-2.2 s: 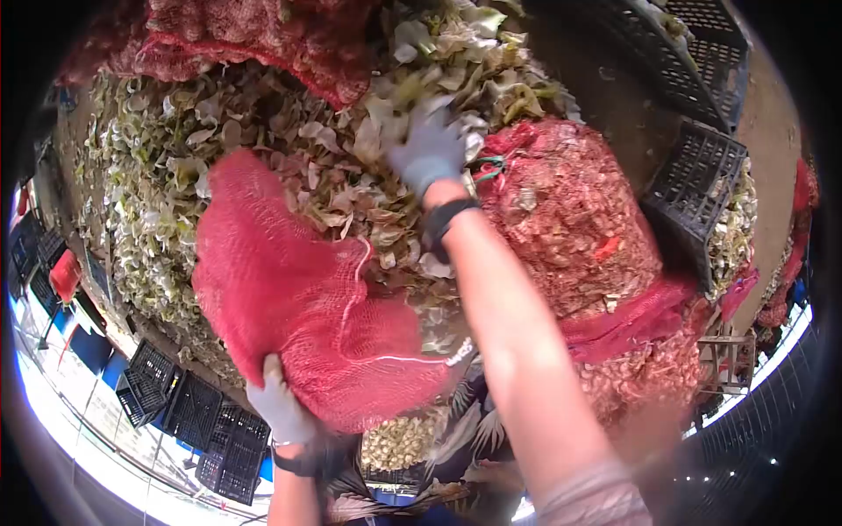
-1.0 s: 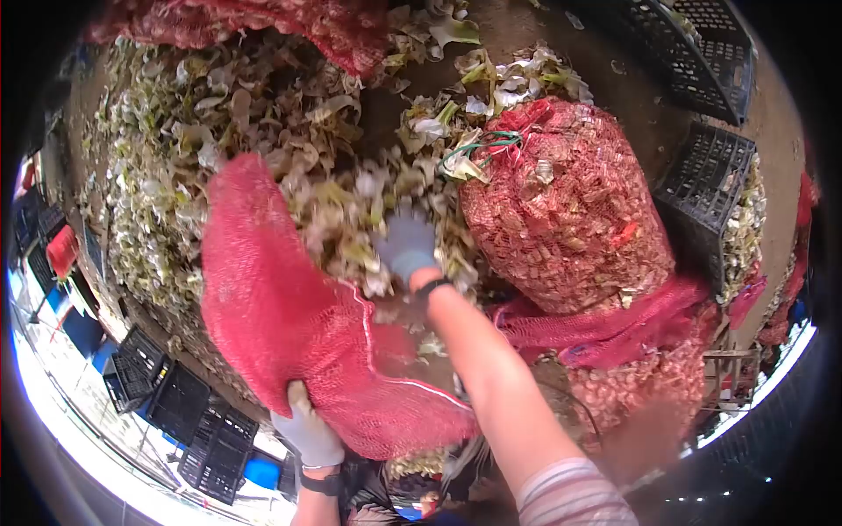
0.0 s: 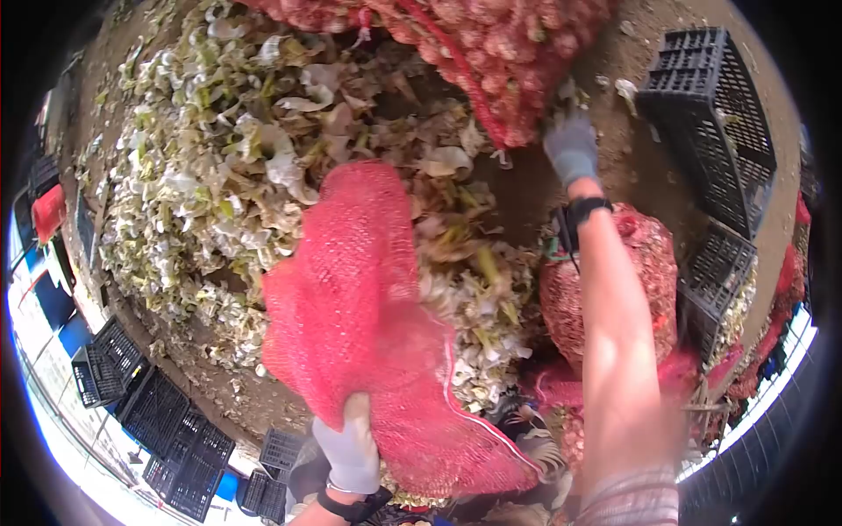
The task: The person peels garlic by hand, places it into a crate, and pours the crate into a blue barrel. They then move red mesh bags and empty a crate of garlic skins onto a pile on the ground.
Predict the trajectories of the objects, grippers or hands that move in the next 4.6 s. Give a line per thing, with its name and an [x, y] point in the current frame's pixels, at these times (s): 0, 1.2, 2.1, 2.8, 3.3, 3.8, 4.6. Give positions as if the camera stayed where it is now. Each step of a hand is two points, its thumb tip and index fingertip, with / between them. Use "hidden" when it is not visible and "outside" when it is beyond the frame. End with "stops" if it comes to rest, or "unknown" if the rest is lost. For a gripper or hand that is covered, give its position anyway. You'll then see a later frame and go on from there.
empty red mesh bag: [375, 335] [435, 454] [498, 396] [425, 437] [360, 522] [594, 463] [606, 457]
empty dark red mesh bag: [566, 384] [566, 384] [602, 337] [544, 380] [491, 520] [628, 455] [621, 457]
left hand: [356, 396]/[345, 375] outside [617, 489]/[619, 475] outside unknown
right hand: [534, 125]/[548, 114] [549, 446]/[527, 429] [655, 375]/[663, 380] outside outside outside outside

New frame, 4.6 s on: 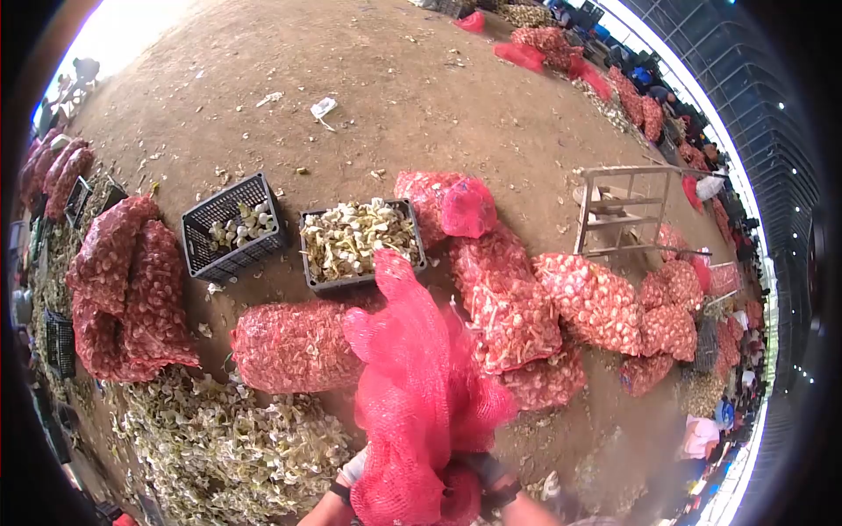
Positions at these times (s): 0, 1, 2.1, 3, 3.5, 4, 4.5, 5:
empty red mesh bag: [401, 401] [339, 106] [327, 181] stops
empty dark red mesh bag: [441, 381] [391, 123] [355, 194] stops
black crate of garlic skins: [360, 243] [360, 243] [360, 243] [360, 243] [351, 246] [331, 262] [262, 335] [282, 360]
left hand: [397, 441]/[404, 429] [296, 502]/[290, 501] outside [243, 525]/[248, 524] [251, 504]/[257, 506] [222, 451]/[228, 452] [224, 380]/[220, 376] [224, 414]/[221, 407]
right hand: [447, 455]/[442, 442] [371, 115]/[388, 122] [255, 489]/[260, 484] [305, 354]/[312, 353] [315, 279]/[326, 273] [320, 292]/[324, 289] [272, 404]/[272, 398] [324, 360]/[330, 356]

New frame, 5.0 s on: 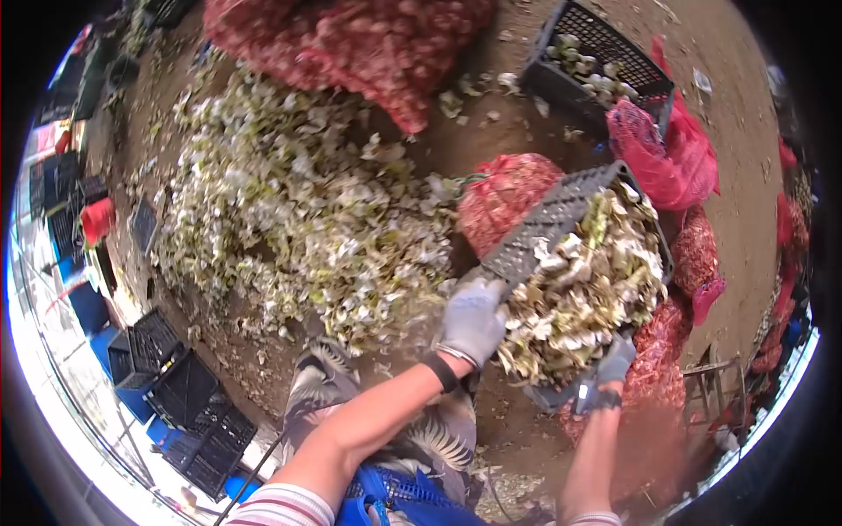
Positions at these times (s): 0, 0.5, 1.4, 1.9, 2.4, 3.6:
black crate of garlic skins: [579, 283] [484, 401] [395, 292] [390, 286] [390, 286] hidden
white garlic bulb: hidden hidden [284, 332] [284, 332] [278, 328] [171, 351]
left hand: [499, 308]/[498, 291] [389, 406]/[392, 395] [331, 324]/[324, 311] [283, 381]/[285, 377] [288, 329]/[281, 328] [148, 391]/[153, 378]
right hand: [613, 332]/[616, 330] [523, 441]/[535, 435] [440, 301]/[444, 304] [431, 430]/[434, 435] [267, 392]/[268, 381] [171, 353]/[173, 347]

